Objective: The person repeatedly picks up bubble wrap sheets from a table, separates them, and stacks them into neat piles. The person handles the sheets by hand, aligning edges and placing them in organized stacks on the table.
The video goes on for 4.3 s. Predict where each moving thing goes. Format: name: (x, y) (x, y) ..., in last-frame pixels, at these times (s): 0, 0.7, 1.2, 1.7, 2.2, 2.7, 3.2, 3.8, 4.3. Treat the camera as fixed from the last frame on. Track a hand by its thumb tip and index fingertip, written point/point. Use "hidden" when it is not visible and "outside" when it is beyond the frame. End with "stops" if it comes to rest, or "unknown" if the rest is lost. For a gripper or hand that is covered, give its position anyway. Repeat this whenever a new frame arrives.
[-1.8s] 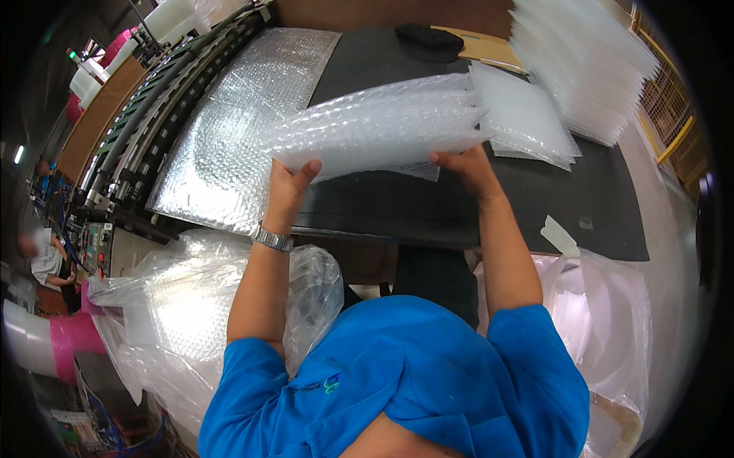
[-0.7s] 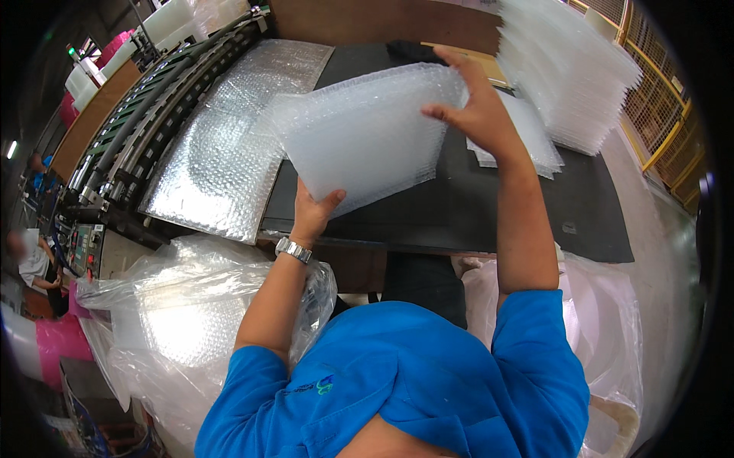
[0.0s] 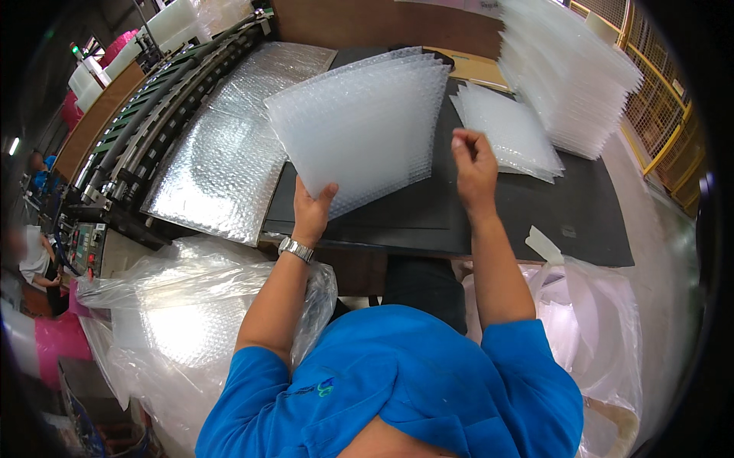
bunch of clear bubble wrap sheets: (359, 128) (327, 115) (332, 116) (288, 119) (295, 118) (316, 123) (325, 129) (330, 129) (330, 139)
left hand: (336, 183)/(320, 166) (315, 178)/(292, 168) (303, 187)/(277, 174) (264, 159)/(288, 151) (270, 160)/(296, 152) (284, 166)/(312, 158) (295, 174)/(323, 163) (294, 163)/(315, 157) (297, 170)/(323, 165)
right hand: (456, 141)/(453, 136) (420, 199)/(419, 190) (418, 199)/(417, 193) (419, 199)/(418, 191) (418, 200)/(419, 192) (408, 176)/(402, 176) (406, 157)/(399, 144) (408, 162)/(414, 134) (398, 170)/(394, 149)

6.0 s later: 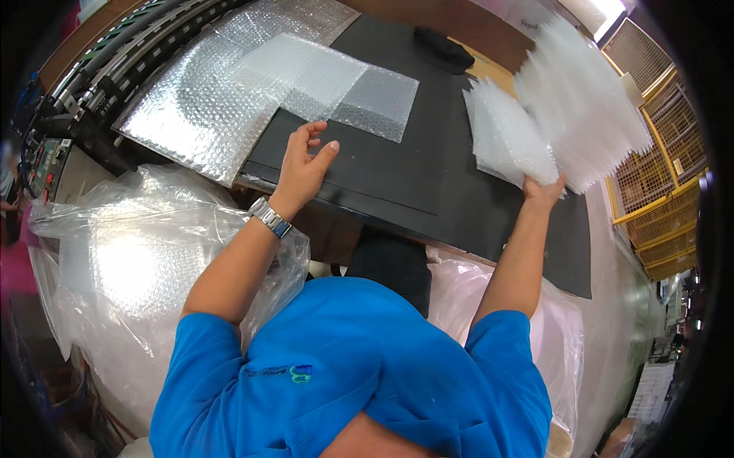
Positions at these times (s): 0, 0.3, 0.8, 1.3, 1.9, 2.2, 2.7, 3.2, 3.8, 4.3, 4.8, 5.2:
bunch of clear bubble wrap sheets: (338, 89) (338, 89) (338, 89) (361, 102) (385, 118) (389, 117) (410, 104) (409, 106) (404, 104) (409, 103) (399, 87) (384, 83)
clear bubble wrap sheet: hidden hidden hidden (221, 23) (221, 23) (284, 74) (279, 113) (286, 144) (32, 232) (96, 307) (97, 302) (150, 329)
left hand: (335, 147)/(324, 128) (331, 165)/(326, 147) (293, 113)/(285, 95) (312, 119)/(292, 95) (320, 133)/(320, 116) (305, 113)/(304, 89) (332, 184)/(316, 149) (250, 147)/(236, 113) (37, 291)/(22, 283) (91, 335)/(75, 330) (42, 255)/(32, 241) (282, 128)/(258, 80)
right hand: (557, 169)/(549, 161) (545, 175)/(561, 188) (421, 106)/(432, 108) (412, 109)/(417, 114) (425, 119)/(431, 117) (430, 122)/(438, 115) (439, 115)/(455, 109) (438, 117)/(449, 112) (439, 115)/(447, 108) (443, 117)/(453, 109) (434, 108)/(452, 88) (447, 130)/(460, 96)

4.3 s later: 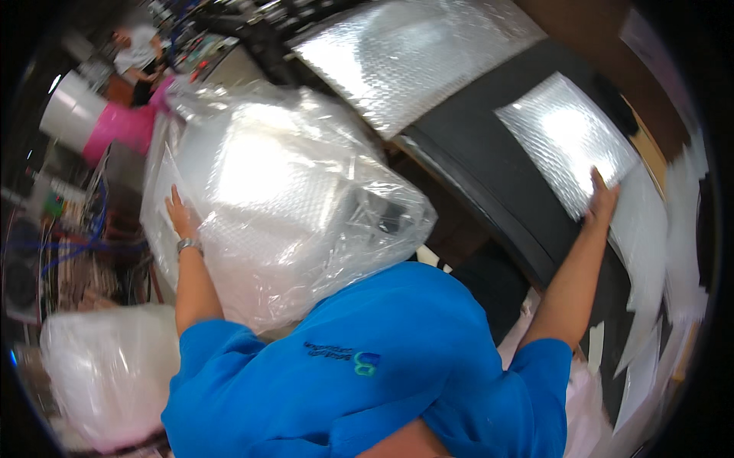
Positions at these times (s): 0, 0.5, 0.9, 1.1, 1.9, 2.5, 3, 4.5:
bunch of clear bubble wrap sheets: (568, 140) (566, 118) (556, 107) (537, 145) (516, 124) (508, 130) (514, 114) (655, 221)
clear bubble wrap sheet: (197, 189) (203, 183) (259, 207) (259, 207) (259, 207) (259, 207) (259, 207) hidden
left hand: (179, 209)/(166, 198) (166, 124)/(159, 110) (452, 106)/(438, 55) (497, 131)/(472, 84) (458, 132)/(452, 111) (426, 125)/(441, 125) (456, 133)/(451, 103) (489, 152)/(485, 140)
right hand: (593, 168)/(604, 165) (590, 153)/(610, 142) (595, 179)/(616, 152) (573, 196)/(595, 173) (577, 190)/(583, 175) (569, 197)/(571, 178) (575, 194)/(587, 177) (662, 261)/(666, 259)

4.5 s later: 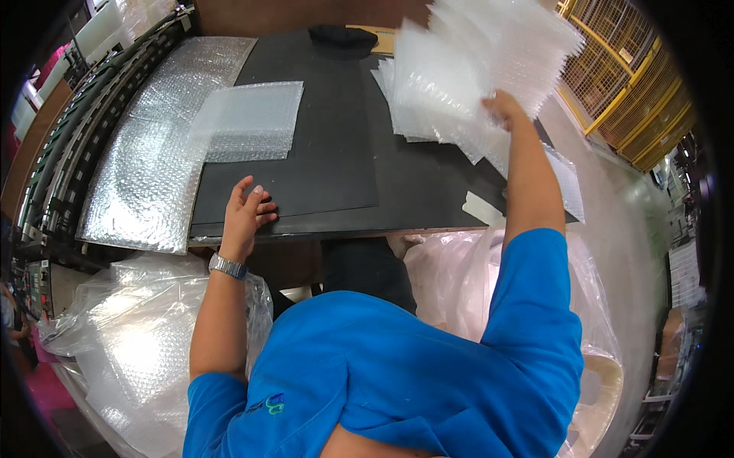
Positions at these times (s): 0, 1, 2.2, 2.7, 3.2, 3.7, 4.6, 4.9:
clear bubble wrap sheet: (247, 126) (247, 126) (327, 159) (328, 164) (314, 182) (319, 190) (319, 185) (310, 194)
left hand: (258, 187)/(253, 178) (264, 198)/(258, 187) (273, 203)/(261, 186) (283, 207)/(262, 183) (271, 210)/(239, 174) (268, 217)/(244, 179) (271, 219)/(239, 178) (259, 210)/(231, 187)
right hand: (478, 102)/(482, 96) (304, 139)/(304, 110) (314, 251)/(305, 217) (328, 250)/(308, 226) (326, 253)/(314, 238) (387, 176)/(388, 151) (381, 175)/(398, 142) (372, 192)/(373, 171)

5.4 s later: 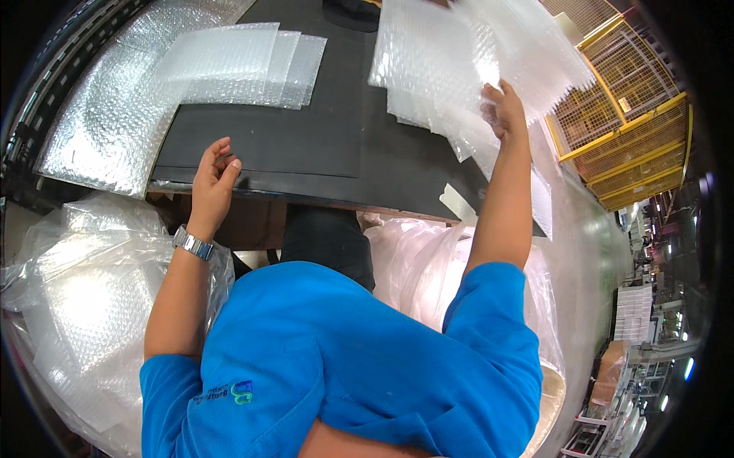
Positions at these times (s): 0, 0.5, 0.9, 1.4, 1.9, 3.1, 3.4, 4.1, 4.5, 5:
clear bubble wrap sheet: (434, 52) (432, 75) (432, 75) (432, 75) (432, 75) (432, 75) (432, 75) hidden hidden hidden
bunch of clear bubble wrap sheets: (239, 66) (239, 66) (234, 67) (247, 52) (246, 98) (241, 105) (230, 111) (237, 102) (246, 90) (252, 133)
left hand: (236, 161)/(229, 140) (221, 130)/(216, 107) (183, 94)/(171, 81) (189, 83)/(154, 66) (185, 105)/(170, 90) (166, 103)/(165, 98) (171, 141)/(173, 142) (182, 158)/(169, 123) (206, 157)/(191, 124) (197, 155)/(200, 149)
right hand: (486, 86)/(492, 82) (336, 112)/(339, 98) (304, 51)/(310, 65) (305, 76)/(311, 53) (313, 82)/(317, 70) (334, 53)/(367, 36) (293, 128)/(283, 120) (310, 129)/(318, 83) (308, 134)/(329, 85) (319, 128)/(311, 116)

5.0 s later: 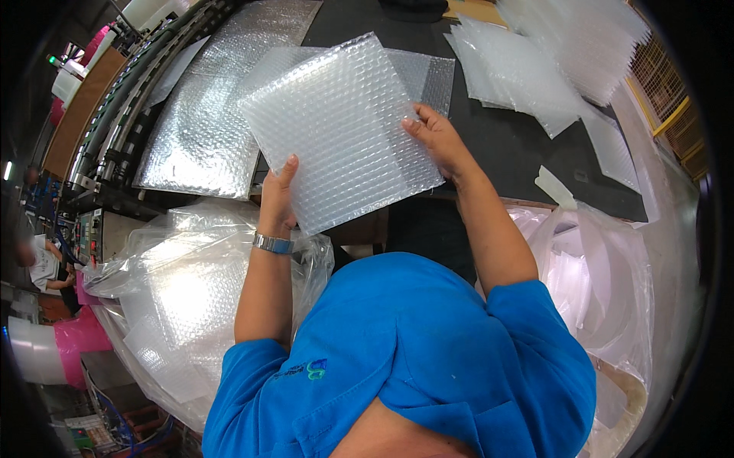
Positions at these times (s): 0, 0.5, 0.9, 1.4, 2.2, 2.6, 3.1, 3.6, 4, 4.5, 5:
bunch of clear bubble wrap sheets: (341, 133) (350, 119) (518, 38) (491, 31) (364, 87) (369, 86) (351, 86) (293, 81) (281, 83) (309, 95) (360, 92)
clear bubble wrap sheet: (610, 149) (610, 149) (610, 149) (610, 149) (610, 149) (610, 149) (610, 149) (610, 149) (610, 149) (624, 153) (604, 168)
left hand: (294, 157)/(298, 153) (271, 156)/(303, 149) (300, 159)/(302, 152) (316, 151)/(303, 139) (329, 144)/(298, 120) (336, 152)/(300, 126) (321, 143)/(291, 128) (287, 140)/(254, 134) (274, 140)/(248, 137) (261, 144)/(287, 133) (309, 130)/(335, 121)
right hand: (405, 122)/(396, 112) (408, 132)/(416, 91) (556, 54)/(560, 39) (542, 56)/(549, 37) (478, 80)/(472, 36) (449, 68)/(456, 18) (446, 71)/(455, 24) (448, 88)/(458, 42) (459, 99)/(469, 64) (610, 160)/(626, 157) (565, 155)/(576, 160)

